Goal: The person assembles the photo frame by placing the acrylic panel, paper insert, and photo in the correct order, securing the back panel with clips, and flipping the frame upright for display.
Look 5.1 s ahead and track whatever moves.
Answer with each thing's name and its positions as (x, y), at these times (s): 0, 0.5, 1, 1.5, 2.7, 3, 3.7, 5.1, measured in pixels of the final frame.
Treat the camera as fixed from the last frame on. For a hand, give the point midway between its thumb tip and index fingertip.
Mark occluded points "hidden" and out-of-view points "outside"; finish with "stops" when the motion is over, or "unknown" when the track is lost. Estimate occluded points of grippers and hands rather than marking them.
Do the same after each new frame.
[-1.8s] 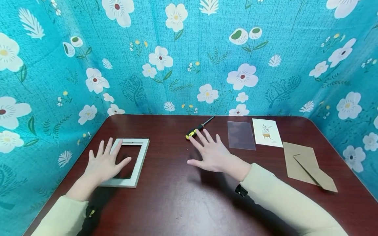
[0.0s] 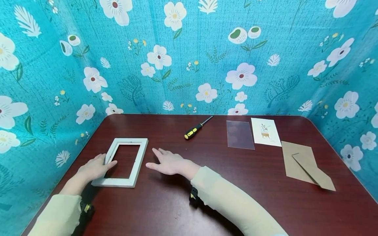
white photo frame: (122, 161) (122, 161) (122, 161) (122, 161) (128, 149) (135, 149) (159, 143) (204, 154)
left hand: (112, 159) (110, 160) (109, 161) (109, 162) (116, 152) (123, 153) (144, 150) (185, 147)
right hand: (153, 156) (150, 155) (144, 160) (141, 161) (147, 149) (152, 147) (178, 139) (224, 150)

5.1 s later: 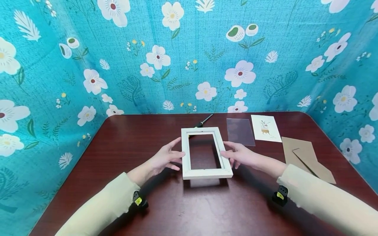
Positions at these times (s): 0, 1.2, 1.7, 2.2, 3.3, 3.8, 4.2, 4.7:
white photo frame: (205, 152) (211, 162) stops
left hand: (186, 146) (195, 154) (196, 156) (195, 157) (198, 145) stops
right hand: (224, 147) (226, 157) (225, 159) (227, 158) (227, 157) (227, 157) (228, 157) (234, 144)

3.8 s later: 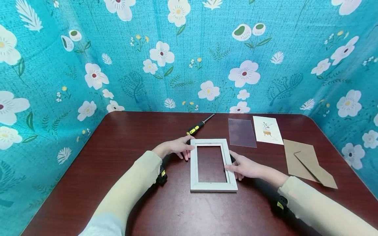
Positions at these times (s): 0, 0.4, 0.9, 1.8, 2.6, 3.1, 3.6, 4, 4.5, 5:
right hand: (229, 158) (229, 158) (236, 145) (254, 133) (250, 134) (247, 134) (242, 136) (242, 133) (243, 132) (245, 136)

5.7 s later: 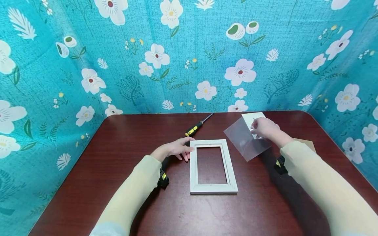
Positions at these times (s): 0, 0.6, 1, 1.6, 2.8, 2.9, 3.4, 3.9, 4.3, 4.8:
clear acrylic panel: (247, 137) (254, 133) (252, 132) (238, 142) (215, 161) (213, 161) (211, 163) stops
right hand: (255, 132) (265, 128) (263, 128) (249, 137) (227, 154) (226, 155) (223, 155) (222, 157) stops

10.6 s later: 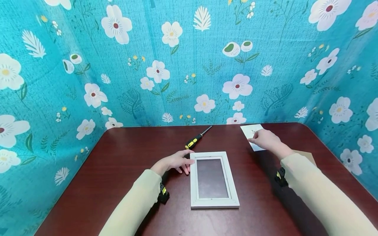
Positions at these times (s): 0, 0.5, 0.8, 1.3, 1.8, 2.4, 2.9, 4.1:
right hand: (255, 142) (268, 138) (269, 143) (268, 143) (270, 144) (271, 146) (268, 145) (273, 136)

